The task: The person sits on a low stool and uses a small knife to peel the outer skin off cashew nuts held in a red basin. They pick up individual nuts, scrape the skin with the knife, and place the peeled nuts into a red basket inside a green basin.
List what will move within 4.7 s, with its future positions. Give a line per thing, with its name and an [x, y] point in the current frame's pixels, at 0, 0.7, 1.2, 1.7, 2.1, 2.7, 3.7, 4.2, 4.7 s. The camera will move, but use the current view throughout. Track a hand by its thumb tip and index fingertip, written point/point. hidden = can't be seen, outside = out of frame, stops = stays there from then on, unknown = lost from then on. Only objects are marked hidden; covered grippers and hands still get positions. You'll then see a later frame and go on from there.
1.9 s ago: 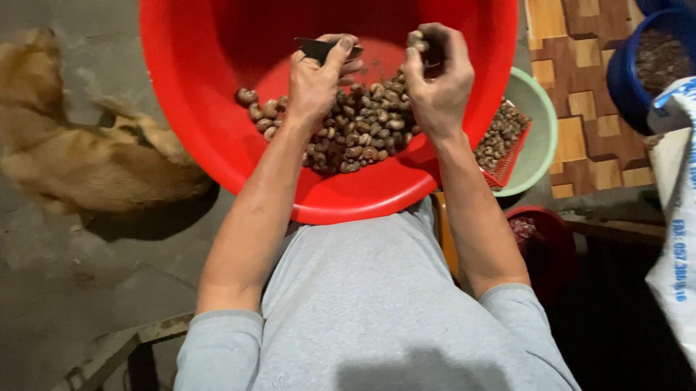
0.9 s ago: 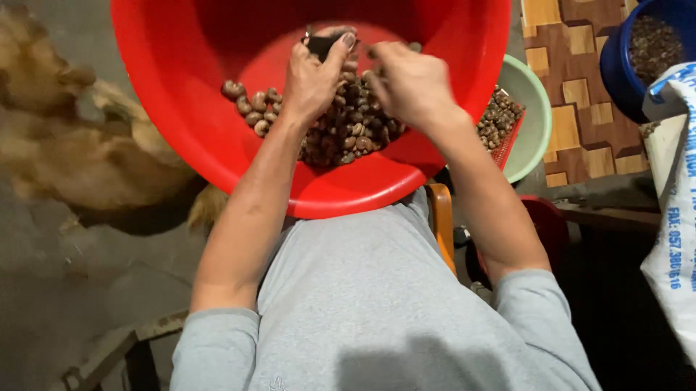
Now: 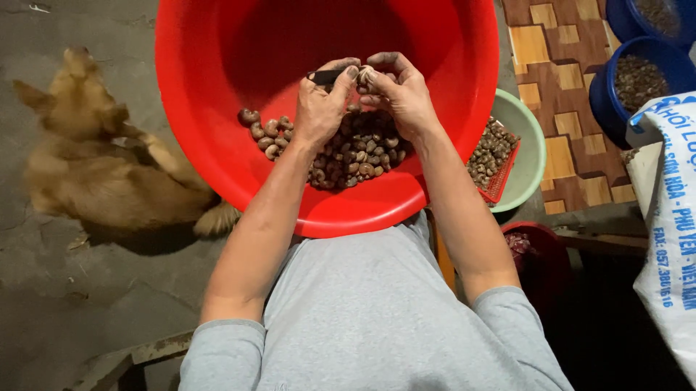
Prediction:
small black knife: [328, 77] [326, 76] [326, 75] [322, 74] [323, 74] [324, 78] [313, 73] [313, 73] [326, 75]
left hand: [353, 68]/[359, 64] [354, 69]/[362, 65] [354, 69]/[362, 65] [352, 67]/[360, 63] [352, 67]/[359, 64] [351, 73]/[354, 78] [337, 63]/[342, 59] [338, 64]/[343, 58] [351, 68]/[357, 62]
right hand: [367, 71]/[370, 64] [358, 80]/[366, 66] [358, 79]/[373, 70] [359, 77]/[375, 71] [359, 78]/[377, 73] [485, 88]/[498, 89] [353, 108]/[357, 90] [355, 110]/[361, 100] [364, 73]/[357, 68]

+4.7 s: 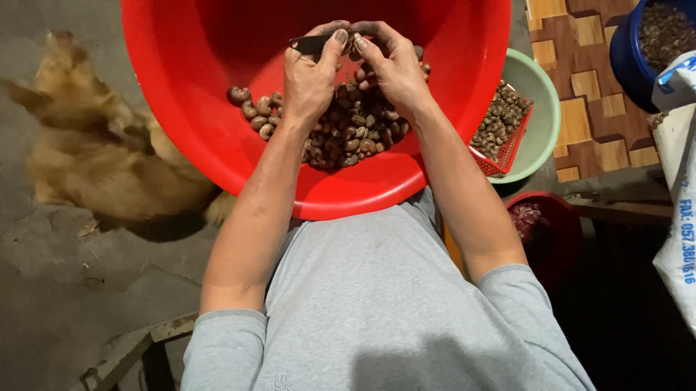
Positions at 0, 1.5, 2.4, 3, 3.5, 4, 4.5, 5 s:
small black knife: [314, 43] [312, 47] [319, 47] [323, 48] [318, 44] [300, 37] [308, 37] [314, 47]
cashew nut: [357, 42] [355, 41] [360, 44] [492, 51] [541, 102] hidden hidden hidden
left hand: [342, 33]/[349, 26] [343, 37]/[349, 28] [347, 35]/[351, 25] [342, 43]/[350, 35] [341, 38]/[351, 42] [321, 24]/[324, 10] [333, 22]/[338, 15] [341, 33]/[348, 24]
right hand: [358, 39]/[350, 32] [359, 40]/[347, 34] [358, 42]/[353, 37] [491, 43]/[500, 39] [547, 90]/[559, 82] [359, 83]/[363, 61] [344, 90]/[349, 67] [354, 42]/[356, 37]

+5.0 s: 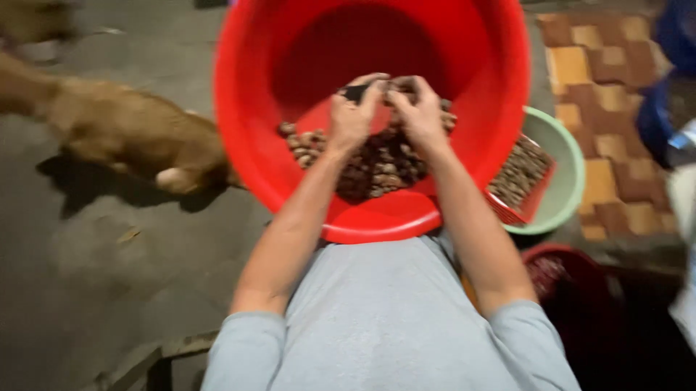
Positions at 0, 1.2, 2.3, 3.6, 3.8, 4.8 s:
right hand: [389, 91]/[392, 87] [385, 92]/[389, 75] [397, 82]/[388, 77] [425, 123]/[433, 93] [428, 119]/[436, 101] [395, 94]/[398, 71]

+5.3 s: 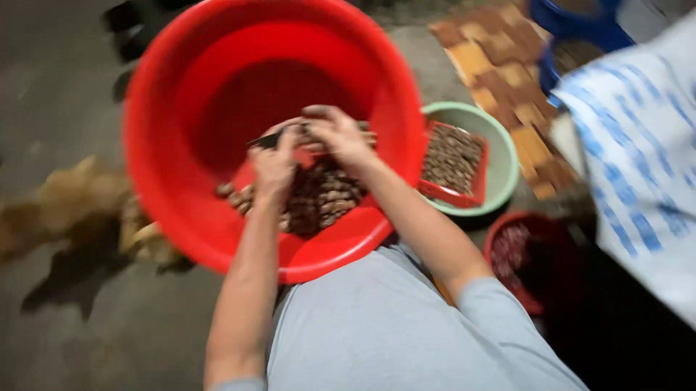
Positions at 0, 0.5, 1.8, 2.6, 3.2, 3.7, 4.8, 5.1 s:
small black knife: [268, 141] [269, 134] [239, 131] [252, 129] [248, 131] [252, 133] [261, 134] [259, 135]
left hand: [295, 126]/[298, 121] [292, 119]/[294, 116] [256, 114]/[257, 107] [270, 114]/[275, 107] [271, 115]/[276, 109] [275, 118]/[278, 112] [287, 115]/[287, 107] [283, 119]/[282, 111]
right hand: [308, 130]/[307, 110] [309, 121]/[307, 102] [298, 146]/[296, 130] [290, 123]/[295, 116] [285, 120]/[292, 111] [288, 119]/[295, 121] [300, 111]/[300, 109] [293, 121]/[296, 111]

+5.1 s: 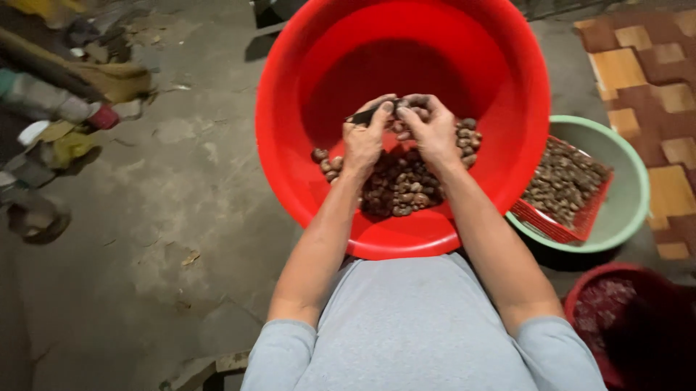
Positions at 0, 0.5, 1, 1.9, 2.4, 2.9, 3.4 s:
small black knife: [365, 116] [360, 113] [359, 112] [349, 106] [342, 108] [351, 108] [362, 112]
left hand: [392, 104]/[393, 96] [387, 101]/[391, 95] [384, 100]/[387, 95] [371, 97]/[376, 91] [360, 94]/[366, 89] [369, 95]/[376, 89] [382, 101]/[389, 94]
right hand: [400, 108]/[405, 98] [398, 102]/[401, 97] [413, 97]/[417, 91] [545, 117]/[547, 108] [377, 152]/[380, 138] [378, 141]/[386, 131] [400, 103]/[402, 95]

